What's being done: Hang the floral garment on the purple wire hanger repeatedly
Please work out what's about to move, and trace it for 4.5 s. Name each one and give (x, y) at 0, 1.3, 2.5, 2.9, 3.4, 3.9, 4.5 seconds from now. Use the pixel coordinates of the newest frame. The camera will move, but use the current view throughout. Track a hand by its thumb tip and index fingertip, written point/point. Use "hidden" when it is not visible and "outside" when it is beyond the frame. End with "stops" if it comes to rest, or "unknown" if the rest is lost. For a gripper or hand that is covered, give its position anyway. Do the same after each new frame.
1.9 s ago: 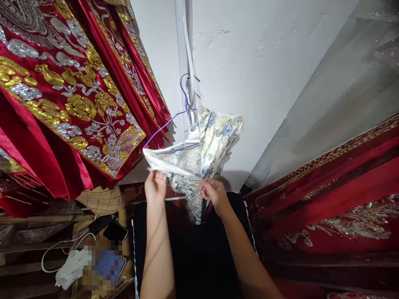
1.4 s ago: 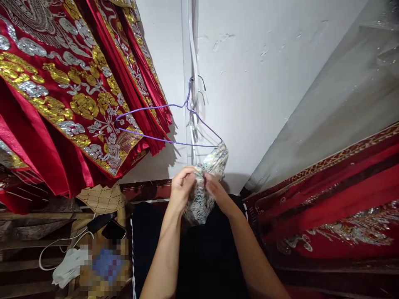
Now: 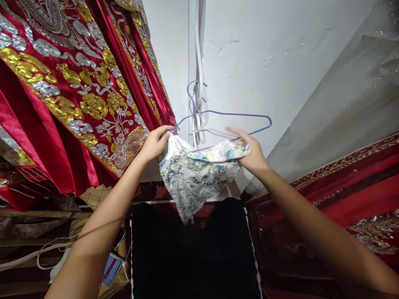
white floral garment: (197, 176) (202, 170) (190, 174) (195, 170) (190, 169) (188, 171) (206, 166)
purple wire hanger: (209, 128) (200, 125) (220, 128) (203, 127) (208, 127) stops
left hand: (169, 134)/(175, 129) (167, 126)/(166, 128) unknown
right hand: (230, 151)/(227, 131) (266, 131)/(237, 133) (222, 153)/(241, 122) (222, 150)/(229, 120) (199, 194)/(198, 193) (203, 192)/(205, 194) (205, 199)/(206, 205)

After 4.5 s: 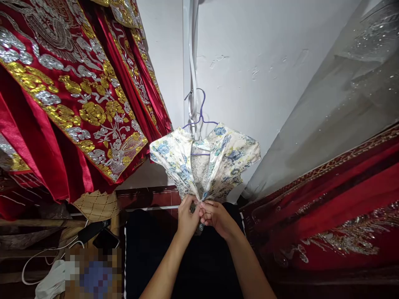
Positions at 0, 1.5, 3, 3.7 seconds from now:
white floral garment: (201, 170) (195, 170) (196, 191) (188, 191)
left hand: (199, 204)/(200, 206) (176, 135)/(178, 137) (190, 192)/(187, 198) (157, 182)/(158, 181)
right hand: (199, 203)/(200, 209) (200, 167)/(199, 176) (208, 161)/(201, 153) (215, 156)/(211, 157)

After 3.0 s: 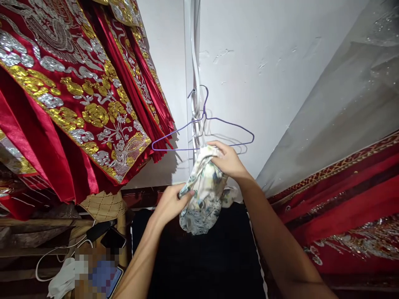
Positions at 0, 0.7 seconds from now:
white floral garment: (202, 191) (193, 191)
left hand: (195, 192)/(193, 198) (162, 182)/(163, 181)
right hand: (213, 160)/(205, 152) (220, 154)/(216, 156)

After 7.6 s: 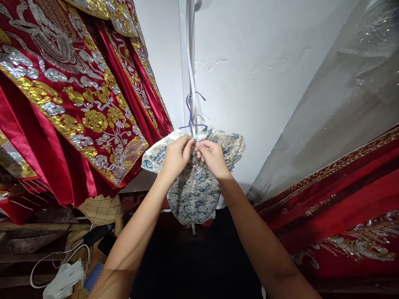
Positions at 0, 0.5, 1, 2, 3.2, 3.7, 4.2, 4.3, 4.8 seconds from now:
white floral garment: (194, 179) (198, 171) (204, 210) (196, 191) (205, 185) (213, 176) (203, 185) (200, 220) (172, 240)
purple wire hanger: (192, 131) (192, 131) (192, 131) (201, 141) (202, 137) (196, 137) (170, 144) (171, 167) (175, 186)
left hand: (195, 141)/(196, 147) (148, 173)/(145, 176) (203, 195)/(207, 200) (154, 172)/(160, 167) (162, 145)/(171, 140) (158, 147)/(160, 150) (161, 142)/(160, 132) (172, 161)/(174, 159) (189, 170)/(193, 170)
right hand: (195, 144)/(196, 152) (202, 182)/(204, 192) (211, 183)/(195, 194) (220, 162)/(211, 158) (243, 153)/(255, 132) (235, 124)/(228, 140) (187, 149)/(186, 155) (183, 174)/(182, 175) (186, 190)/(187, 160)

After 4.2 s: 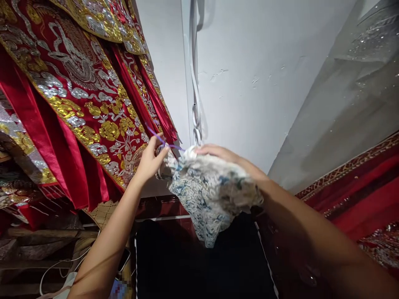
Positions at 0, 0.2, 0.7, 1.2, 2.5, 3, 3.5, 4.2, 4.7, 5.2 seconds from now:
white floral garment: (211, 189) (210, 225) (183, 244) (199, 179) (198, 184) (209, 179) (209, 179) (207, 179) (203, 185) (214, 225)
purple wire hanger: (178, 149) (179, 172) (183, 191) (210, 130) (205, 147) stops
left hand: (169, 148)/(167, 138) (180, 166)/(181, 164) (198, 174)/(201, 174) unknown
right hand: (195, 154)/(193, 160) (191, 178)/(190, 180) (194, 195)/(194, 165) (217, 149)/(232, 120) (210, 207)/(218, 216) (205, 212)/(211, 226) (216, 139)/(217, 149) (207, 165)/(208, 176) (216, 200)/(221, 216) (219, 178)/(201, 196)

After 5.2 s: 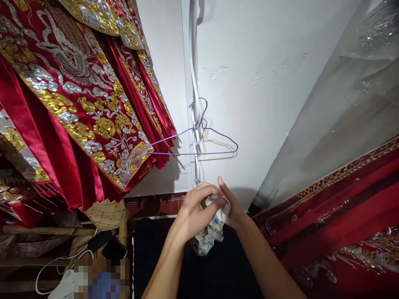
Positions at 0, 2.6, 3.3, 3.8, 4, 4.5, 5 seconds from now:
white floral garment: (211, 226) (230, 194) (212, 247) (152, 232) (177, 185) (193, 183) (190, 185)
purple wire hanger: (196, 140) (206, 143) (192, 189) (168, 174) (179, 135) (198, 145) (193, 143)
left hand: (224, 199)/(229, 201) (171, 145)/(176, 141) (200, 163)/(188, 181) (138, 138)/(167, 152) unknown
right hand: (217, 178)/(199, 196) (248, 137)/(244, 146) (205, 203)/(215, 212) (205, 173)/(199, 148) (210, 144)/(211, 122) (227, 160)/(230, 136) (198, 165)/(191, 151)

